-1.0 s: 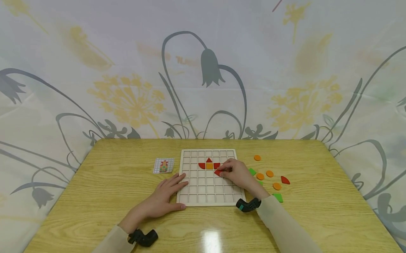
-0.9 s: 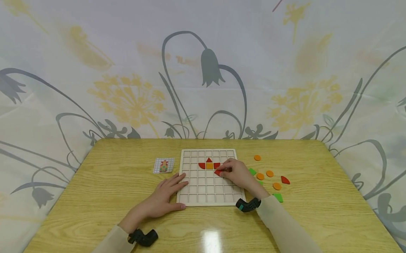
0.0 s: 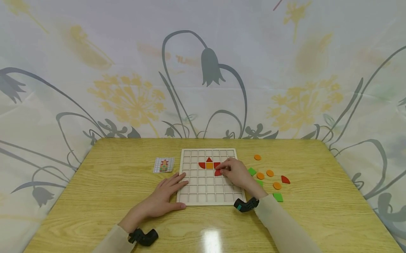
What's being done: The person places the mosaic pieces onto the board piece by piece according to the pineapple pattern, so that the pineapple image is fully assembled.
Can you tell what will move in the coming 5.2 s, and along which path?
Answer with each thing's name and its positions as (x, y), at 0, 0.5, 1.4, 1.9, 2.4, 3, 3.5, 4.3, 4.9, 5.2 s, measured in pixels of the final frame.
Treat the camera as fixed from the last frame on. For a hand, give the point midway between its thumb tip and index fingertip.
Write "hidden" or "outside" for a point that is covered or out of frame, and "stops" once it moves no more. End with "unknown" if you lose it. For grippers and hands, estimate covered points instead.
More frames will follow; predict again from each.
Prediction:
orange round piece: (270, 173) (270, 173) (270, 173) (270, 173) (270, 173) (270, 173) (270, 173) (270, 173) (268, 171) (257, 166)
right hand: (219, 170) (219, 171) (237, 163) (221, 173) (220, 167) (219, 171) (224, 165) (266, 169) (265, 170) (253, 167)

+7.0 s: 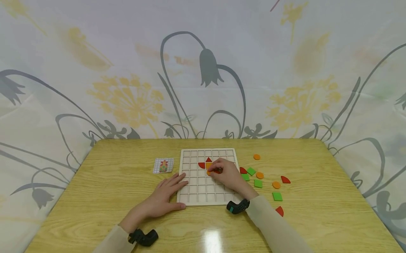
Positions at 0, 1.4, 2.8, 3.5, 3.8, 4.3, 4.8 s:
red quarter-circle piece: (285, 180) hidden (289, 181) (255, 169) (233, 170) (214, 170) (202, 170)
right hand: (210, 172) (255, 167) (289, 181) (257, 167) (234, 169) (215, 166) (203, 167)

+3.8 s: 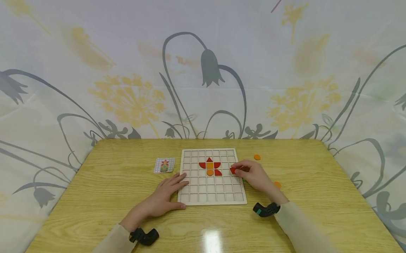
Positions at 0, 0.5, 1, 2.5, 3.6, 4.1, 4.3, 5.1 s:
red quarter-circle piece: (233, 170) (215, 170) (203, 170) stops
right hand: (234, 169) (216, 166) (204, 167) (202, 171) (200, 171) (203, 173) (204, 173) (204, 169)

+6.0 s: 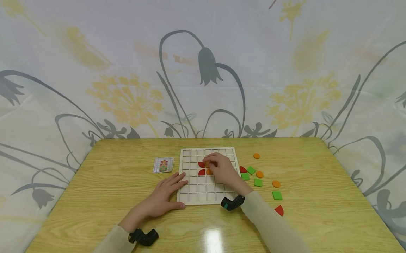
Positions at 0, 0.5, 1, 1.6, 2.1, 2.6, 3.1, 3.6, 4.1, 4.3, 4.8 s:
green square piece: (258, 183) (258, 183) (258, 183) (258, 183) (258, 182) (262, 181) (256, 168) (235, 170) (215, 176) (209, 177) (209, 179)
right hand: (207, 162) (234, 155) (265, 164) (269, 174) (260, 180) (263, 180) (257, 168) (236, 172) (217, 176) (212, 178) (211, 180)

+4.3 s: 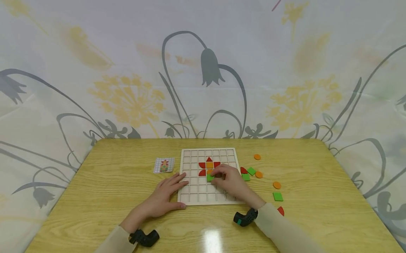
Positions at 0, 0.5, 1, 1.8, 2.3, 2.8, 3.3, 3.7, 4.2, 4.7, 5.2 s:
orange round piece: (277, 185) (277, 185) (277, 185) (277, 185) (277, 185) (276, 185) (277, 185) (277, 184) (272, 181) (245, 176) (224, 177)
right hand: (213, 179) (212, 181) (213, 180) (256, 172) (276, 180) (275, 183) (276, 183) (275, 181) (268, 180) (243, 177) (224, 178)

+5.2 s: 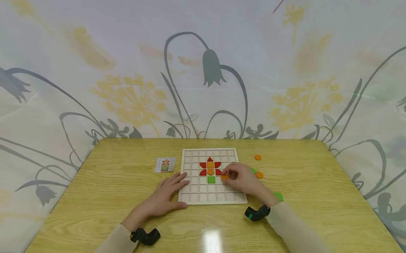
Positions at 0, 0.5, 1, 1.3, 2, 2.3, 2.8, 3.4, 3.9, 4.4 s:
right hand: (224, 178) (219, 177) (218, 180) (218, 180) (233, 168) (249, 165) (263, 170) (260, 173) stops

